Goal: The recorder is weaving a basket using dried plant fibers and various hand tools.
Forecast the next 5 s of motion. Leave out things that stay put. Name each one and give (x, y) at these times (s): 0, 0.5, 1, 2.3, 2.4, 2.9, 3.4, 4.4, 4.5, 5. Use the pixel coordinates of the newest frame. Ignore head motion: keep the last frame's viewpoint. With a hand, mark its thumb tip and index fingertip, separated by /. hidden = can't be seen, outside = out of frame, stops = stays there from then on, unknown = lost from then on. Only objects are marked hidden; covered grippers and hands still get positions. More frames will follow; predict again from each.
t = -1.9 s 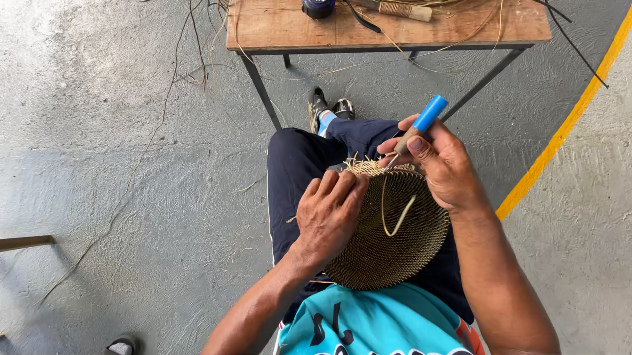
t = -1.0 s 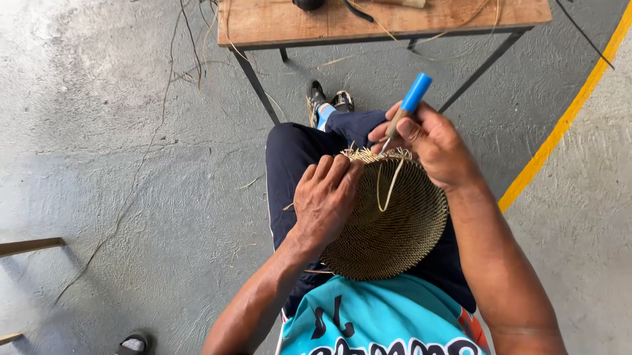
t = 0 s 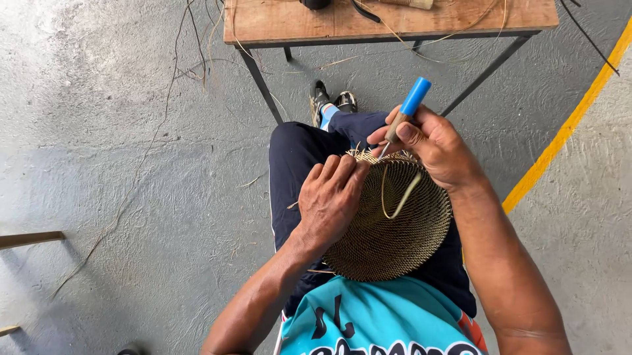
woven fiber basket: (387, 219) (387, 219) (387, 221) (387, 219) (386, 217) (383, 217) (384, 218) (377, 201) (377, 206) (372, 212)
blue-handled awl: (405, 113) (397, 116) (390, 123) (369, 128) (361, 132) (365, 123) (357, 133) (386, 208) (365, 234) (365, 234)
left hand: (360, 180)/(366, 160) (359, 179)/(366, 158) (363, 180)/(364, 162) (358, 179)/(356, 164) (356, 177)/(355, 163) (349, 181)/(354, 161) (355, 179)/(356, 163) (345, 149)/(342, 139) (346, 154)/(345, 144) (355, 165)/(363, 149)
right hand: (401, 124)/(388, 123) (389, 132)/(380, 131) (392, 128)/(380, 129) (381, 132)/(375, 121) (377, 135)/(372, 125) (385, 119)/(378, 108) (377, 129)/(369, 116) (392, 217)/(399, 194) (385, 215)/(391, 194) (391, 156)/(396, 149)

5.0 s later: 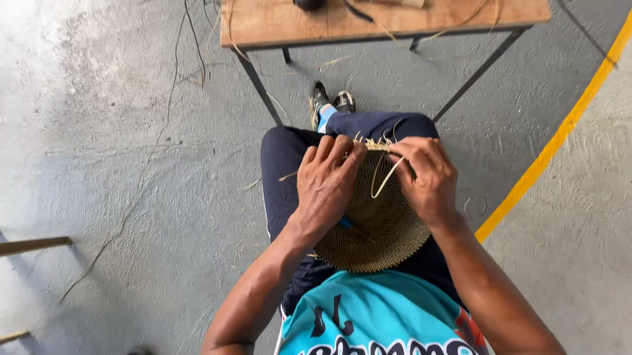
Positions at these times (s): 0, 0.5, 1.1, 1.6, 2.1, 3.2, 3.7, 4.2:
woven fiber basket: (371, 209) (372, 208) (372, 208) (372, 210) (366, 207) (368, 187) (359, 176) (359, 189)
left hand: (355, 163)/(362, 146) (361, 162)/(368, 143) (361, 160)/(364, 145) (363, 161)/(364, 145) (386, 158)/(399, 141) (403, 254)/(404, 234) (394, 247)/(393, 225) (385, 258)/(389, 240)
right hand: (391, 153)/(395, 145) (385, 151)/(392, 144) (441, 125)/(481, 99) (402, 126)/(405, 122) (415, 178)/(401, 143) (487, 165)/(481, 153) (379, 1)/outside outside

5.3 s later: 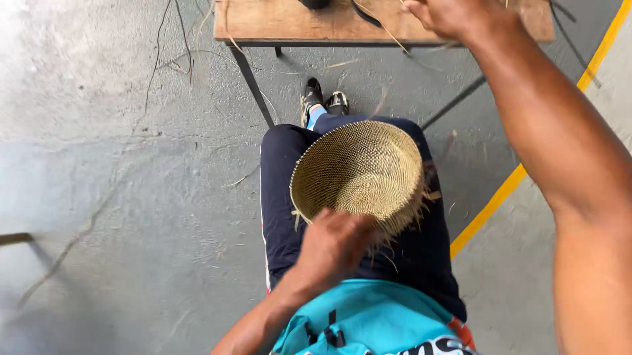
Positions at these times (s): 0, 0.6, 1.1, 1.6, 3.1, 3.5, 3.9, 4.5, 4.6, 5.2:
woven fiber basket: (357, 182) (365, 149) (369, 147) (366, 144) (357, 182) (362, 179) (359, 186) (373, 233) (370, 224) (356, 217)
wooden-handled knife: hidden hidden hidden hidden (403, 134) (394, 143) (480, 109) (452, 96) (428, 83) (385, 130)
left hand: (373, 238)/(371, 222) (347, 154)/(338, 149) (345, 152)/(336, 149) (340, 143)/(334, 143) (294, 193)/(293, 190) (321, 195)/(314, 194) (301, 183)/(301, 187) (325, 173)/(328, 181) (320, 165)/(325, 171) (307, 157)/(315, 160)

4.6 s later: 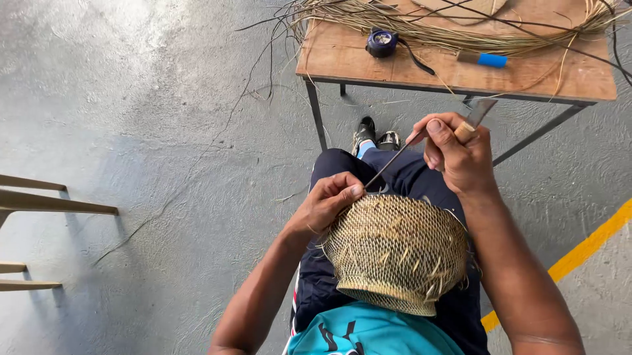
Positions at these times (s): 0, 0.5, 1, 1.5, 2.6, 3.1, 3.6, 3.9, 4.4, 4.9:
woven fiber basket: (395, 252) (382, 242) (381, 237) (380, 237) (382, 250) (380, 249) (379, 251) (380, 252) (380, 238) (383, 246)
wooden-handled knife: (468, 128) (425, 166) (391, 169) (388, 173) (393, 185) (400, 185) (401, 189) (407, 191) (475, 159) (406, 178)
left hand: (357, 188)/(360, 195) (346, 179)/(353, 183) (347, 172)/(354, 176) (352, 171)/(359, 176) (363, 182)/(367, 190) (363, 181)/(365, 191) (362, 184)/(366, 194) (362, 185)/(366, 195) (349, 179)/(353, 184) (358, 181)/(363, 189)
right hand: (434, 123)/(420, 130) (419, 179)/(408, 162) (393, 179)/(381, 160) (391, 183)/(375, 156) (399, 191)/(392, 169) (406, 192)/(401, 168) (402, 195)/(402, 171) (407, 197)/(408, 172) (475, 160)/(491, 138) (406, 185)/(396, 153)

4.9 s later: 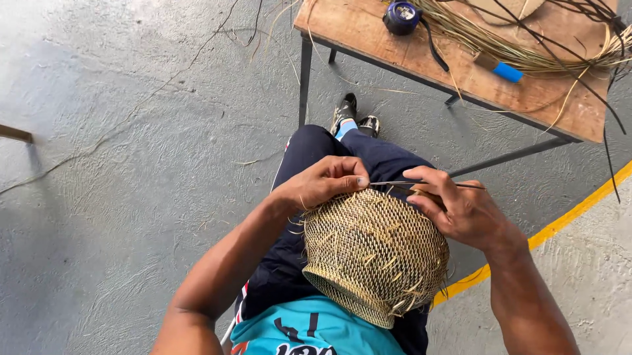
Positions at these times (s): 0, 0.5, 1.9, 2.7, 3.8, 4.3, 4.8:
wooden-handled knife: (417, 193) (409, 191) (418, 198) (446, 200) (424, 197) (423, 198) (431, 198)
left hand: (365, 182)/(364, 190) (366, 183)/(364, 193) (367, 187)/(365, 195) (361, 189)/(359, 198) (372, 187)/(369, 196) stops
right hand: (412, 199)/(416, 165) (401, 201)/(410, 176) (409, 208)/(416, 180) (439, 208)/(452, 187) (415, 205)/(424, 179) (415, 207)/(423, 181) (423, 205)/(433, 183)

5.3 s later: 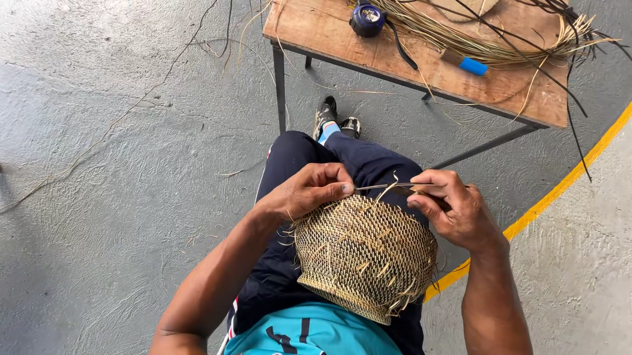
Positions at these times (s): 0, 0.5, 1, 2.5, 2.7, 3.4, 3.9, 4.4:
wooden-handled knife: (418, 192) (457, 192) (412, 194) (433, 194) (459, 193) (393, 189) (389, 190) (401, 193)
left hand: (349, 187)/(348, 196) (343, 187)/(341, 195) (352, 183)/(350, 192) (346, 187)/(343, 195) (338, 184)/(336, 192) (343, 183)/(342, 191) (346, 185)/(344, 194) (347, 189)/(346, 197)
right hand: (413, 200)/(422, 179) (464, 195)/(468, 177) (405, 201)/(410, 169) (421, 202)/(433, 180) (469, 196)/(478, 183) (387, 199)/(388, 170) (383, 200)/(385, 174) (397, 198)/(405, 178)

